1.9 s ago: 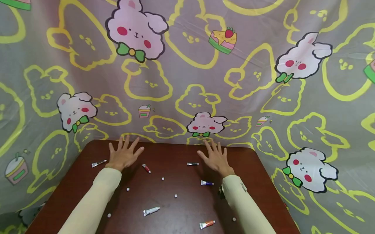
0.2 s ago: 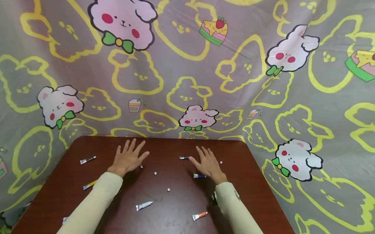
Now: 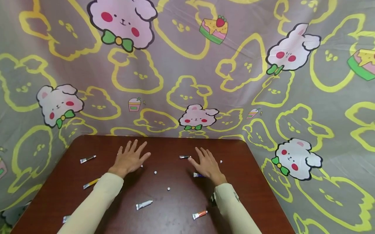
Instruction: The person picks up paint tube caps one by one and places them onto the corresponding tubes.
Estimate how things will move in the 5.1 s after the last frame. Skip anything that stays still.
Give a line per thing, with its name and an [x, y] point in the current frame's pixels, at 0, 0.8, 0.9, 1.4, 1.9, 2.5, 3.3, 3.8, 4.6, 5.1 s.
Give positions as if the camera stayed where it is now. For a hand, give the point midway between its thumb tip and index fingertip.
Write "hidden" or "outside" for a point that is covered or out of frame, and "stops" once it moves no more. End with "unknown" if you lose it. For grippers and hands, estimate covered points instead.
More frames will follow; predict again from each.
left hand: [147, 148] [148, 159] [148, 161] [147, 169] [145, 180] [143, 191] [145, 201] stops
right hand: [192, 153] [183, 161] [182, 162] [179, 166] [176, 171] [172, 176] [167, 186] stops

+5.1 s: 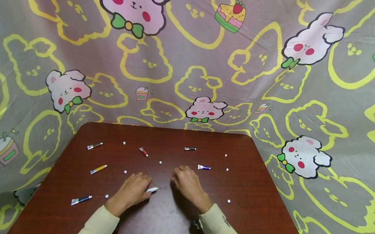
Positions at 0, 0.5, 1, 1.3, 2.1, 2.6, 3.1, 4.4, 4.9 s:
white paint tube: [151, 190] [154, 188] [157, 186] [159, 186] [162, 189] stops
small white cap: hidden hidden [178, 183] [177, 184] [174, 188] [173, 190] [173, 190] stops
left hand: [149, 191] [152, 190] [155, 188] [157, 188] [160, 190] [162, 192] stops
right hand: [173, 178] [176, 180] [177, 183] [175, 186] [172, 191] [170, 194] [170, 193] [171, 189] [172, 190]

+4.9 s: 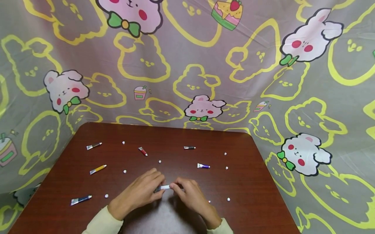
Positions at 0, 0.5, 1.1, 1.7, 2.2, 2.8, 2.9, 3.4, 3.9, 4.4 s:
right hand: [171, 189] [170, 187] [172, 187] [171, 188] [172, 187] [173, 187] [174, 187] [175, 185] [181, 183] [189, 182]

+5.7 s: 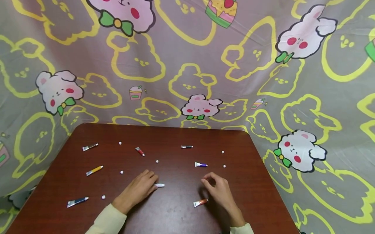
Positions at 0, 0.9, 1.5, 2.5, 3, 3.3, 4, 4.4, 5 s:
left hand: [156, 186] [170, 187] [182, 191] [194, 198] [198, 202] [199, 203] [200, 203] [201, 201] [201, 199]
right hand: [202, 181] [210, 183] [215, 185] [225, 190] [226, 194] [225, 196] stops

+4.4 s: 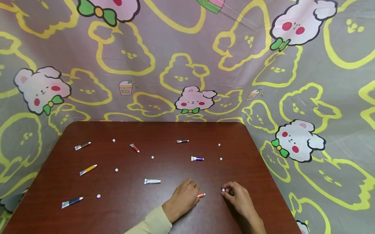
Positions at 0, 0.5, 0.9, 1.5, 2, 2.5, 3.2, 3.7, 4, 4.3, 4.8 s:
small white cap: [223, 190] [224, 190] [223, 189] [221, 188] [219, 189] [216, 190] [212, 191] stops
right hand: [222, 192] [222, 192] [222, 191] [220, 190] [218, 192] [214, 192] [211, 193] stops

